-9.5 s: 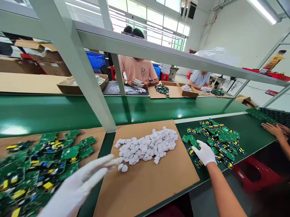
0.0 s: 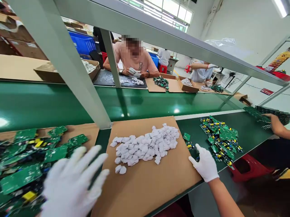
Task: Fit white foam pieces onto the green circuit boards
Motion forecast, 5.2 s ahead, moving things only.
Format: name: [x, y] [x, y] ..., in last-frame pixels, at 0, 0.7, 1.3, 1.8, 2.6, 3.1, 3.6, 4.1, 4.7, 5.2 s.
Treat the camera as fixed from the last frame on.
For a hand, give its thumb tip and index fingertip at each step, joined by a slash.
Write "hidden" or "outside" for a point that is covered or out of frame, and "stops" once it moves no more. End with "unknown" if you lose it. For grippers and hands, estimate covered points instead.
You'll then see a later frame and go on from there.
bunch of green circuit boards: [193, 149] [195, 135] [95, 197] outside hidden hidden hidden hidden hidden hidden
bunch of green circuit boards: hidden hidden hidden hidden hidden [206, 146] [195, 142] [194, 138] [192, 137] [129, 189]
left hand: [114, 168]/[124, 151] [147, 178]/[158, 175] [74, 179]/[107, 166] outside [158, 186]/[166, 183] [157, 182]/[165, 177] [157, 181]/[164, 177] [159, 180]/[165, 177] [162, 170]/[165, 165] [78, 197]/[102, 198]
right hand: [192, 155]/[195, 144] [192, 136]/[192, 132] unknown

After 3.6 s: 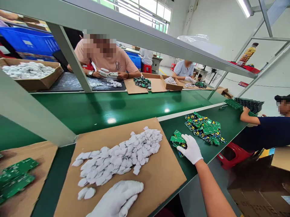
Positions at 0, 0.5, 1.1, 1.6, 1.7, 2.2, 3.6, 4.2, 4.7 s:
bunch of green circuit boards: [179, 141] [178, 137] [171, 138] outside outside outside hidden hidden hidden
left hand: [133, 196]/[142, 188] [134, 195]/[143, 189] [136, 183]/[141, 175] outside outside unknown
right hand: [179, 147]/[182, 135] [178, 138]/[178, 134] [172, 135]/[172, 140] outside outside outside unknown

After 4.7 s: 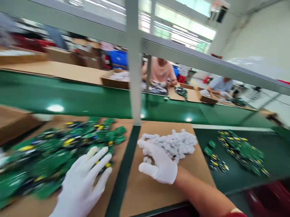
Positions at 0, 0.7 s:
left hand: [110, 167]/[114, 154] [184, 178]/[195, 179]
right hand: [139, 165]/[140, 141] [208, 164]/[211, 142]

